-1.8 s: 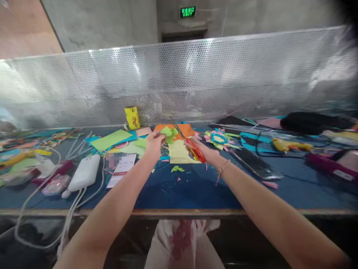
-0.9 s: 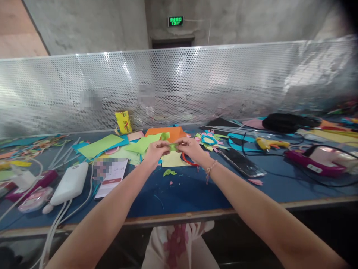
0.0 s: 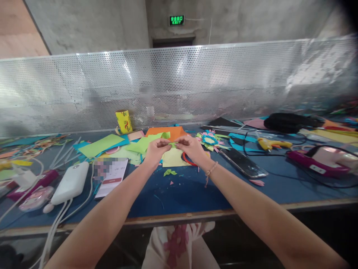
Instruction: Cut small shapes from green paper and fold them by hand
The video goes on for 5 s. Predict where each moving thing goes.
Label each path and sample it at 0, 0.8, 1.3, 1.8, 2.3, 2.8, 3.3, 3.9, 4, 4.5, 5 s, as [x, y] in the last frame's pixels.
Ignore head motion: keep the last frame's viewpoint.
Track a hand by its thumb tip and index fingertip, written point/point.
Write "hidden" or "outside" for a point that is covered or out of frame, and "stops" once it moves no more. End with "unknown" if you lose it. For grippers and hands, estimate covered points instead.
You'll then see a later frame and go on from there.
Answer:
right hand: [174, 145]/[175, 143] [173, 146]/[174, 145] [172, 146]/[175, 147] [174, 149]/[170, 142] [174, 146]/[171, 144] [174, 144]/[171, 142] [176, 142]/[176, 141] [176, 144]/[176, 142] [176, 144]/[176, 141] [177, 144]/[175, 141] [174, 148]/[166, 136]

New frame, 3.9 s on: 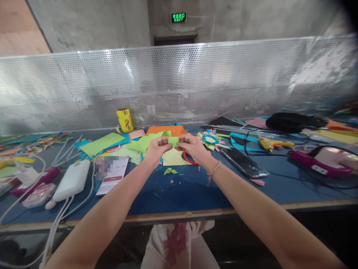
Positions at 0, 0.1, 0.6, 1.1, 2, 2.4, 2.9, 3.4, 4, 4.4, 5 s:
right hand: [176, 143]/[177, 141] [177, 143]/[176, 140] [178, 143]/[176, 140] [175, 147]/[167, 135] [173, 143]/[173, 142] [172, 143]/[174, 142] [175, 142]/[174, 141] [176, 141]/[174, 143] [174, 142]/[172, 142] [176, 141]/[176, 143] [176, 144]/[171, 146]

